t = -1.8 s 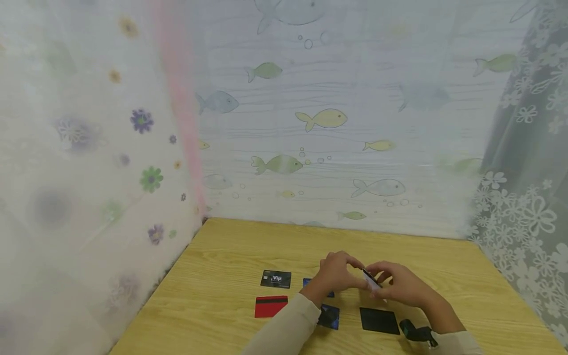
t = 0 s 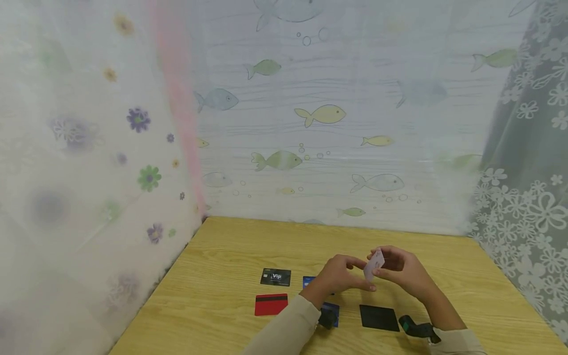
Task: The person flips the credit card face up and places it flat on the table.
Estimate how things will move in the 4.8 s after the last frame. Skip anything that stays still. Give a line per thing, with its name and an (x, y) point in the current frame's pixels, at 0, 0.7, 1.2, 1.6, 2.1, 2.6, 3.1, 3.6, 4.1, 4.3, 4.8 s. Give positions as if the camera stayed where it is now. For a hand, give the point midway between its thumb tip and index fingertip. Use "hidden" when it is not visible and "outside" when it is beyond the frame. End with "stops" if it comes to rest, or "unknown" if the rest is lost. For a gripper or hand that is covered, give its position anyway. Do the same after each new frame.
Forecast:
pale pink floral card: (375, 265) (377, 274) (374, 281) (372, 286) (371, 290) stops
left hand: (370, 277) (366, 282) (361, 286) (359, 291) (358, 293) (357, 292) (356, 292) (356, 291) (346, 281) (331, 275) (293, 272)
right hand: (371, 261) (376, 270) (379, 277) (378, 284) (377, 289) (376, 292) (376, 292) (376, 291) (377, 287) (377, 287) (356, 283)

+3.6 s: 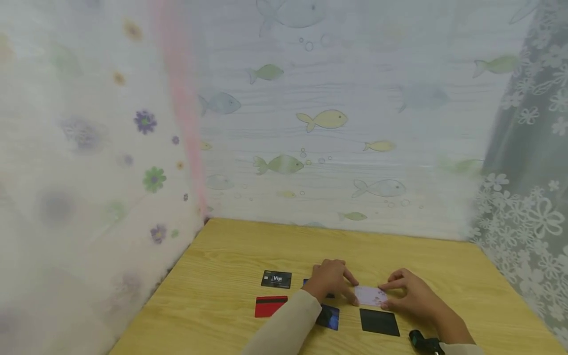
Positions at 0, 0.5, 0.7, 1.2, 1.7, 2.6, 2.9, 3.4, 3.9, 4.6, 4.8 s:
left hand: (356, 294) (346, 284) (331, 278) (293, 275) (268, 285) (257, 303) (257, 306) (256, 308) stops
right hand: (376, 295) (378, 291) (377, 290) (356, 287) (322, 291) (282, 303) (283, 307) stops

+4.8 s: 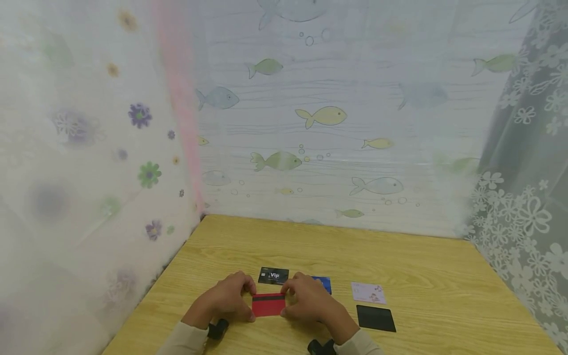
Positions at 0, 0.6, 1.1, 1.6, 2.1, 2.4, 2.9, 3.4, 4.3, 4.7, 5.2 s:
red and white card: (269, 304) (269, 301) (269, 294) (266, 289) (266, 287) (266, 286) (267, 280) (270, 275) (270, 290) (271, 294) (270, 299)
left hand: (252, 306) (254, 297) (257, 288) (260, 283) (262, 279) (262, 278) (264, 285) (261, 291) (257, 292) (256, 294) (255, 298)
right hand: (278, 304) (275, 306) (265, 297) (257, 291) (257, 291) (257, 289) (260, 280) (262, 277) (276, 290) (277, 295) (276, 303)

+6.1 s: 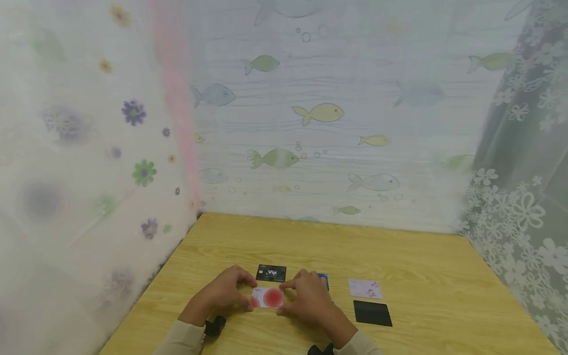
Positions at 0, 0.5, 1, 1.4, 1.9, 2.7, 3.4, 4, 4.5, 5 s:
blue VIP card: (308, 312) (308, 312) (308, 312) (308, 312) (318, 307) (315, 304) (315, 304) (314, 304) (316, 303) (318, 300)
left hand: (253, 298) (261, 291) (274, 284) (291, 288) (302, 301) (301, 304) (299, 304) (299, 306) (301, 303) (306, 297)
right hand: (274, 301) (284, 292) (300, 289) (315, 295) (321, 311) (320, 307) stops

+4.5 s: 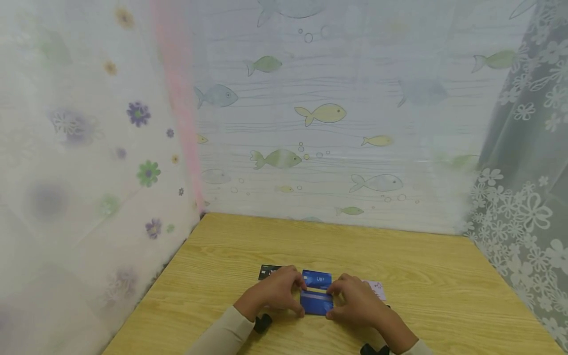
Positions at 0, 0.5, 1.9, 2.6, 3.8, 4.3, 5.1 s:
blue VIP card: (317, 303) (319, 299) (319, 290) (318, 284) (316, 294) (316, 298) (316, 301)
left hand: (303, 303) (308, 297) (314, 283) (312, 293) (304, 297) stops
right hand: (323, 306) (319, 305) (315, 289) (318, 281) (321, 295) (322, 301) (321, 303)

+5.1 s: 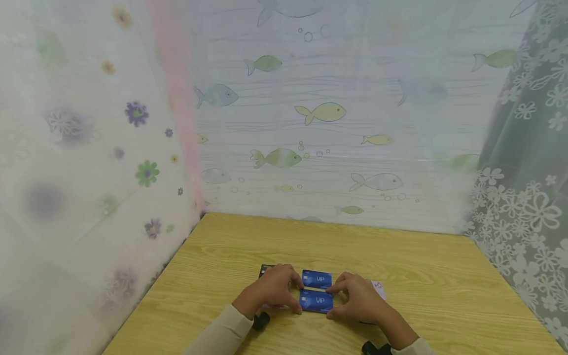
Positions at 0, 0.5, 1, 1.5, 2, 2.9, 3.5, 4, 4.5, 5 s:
plain black card: (376, 319) (376, 319) (376, 319) (376, 319) (376, 319) (376, 319) (384, 316) (383, 317) (386, 316) (391, 320)
left hand: (301, 300) (301, 301) (300, 302) (301, 301) (316, 294) (360, 308) (364, 316) stops
right hand: (322, 304) (322, 304) (322, 304) (322, 305) (334, 297) (381, 306) (387, 313) stops

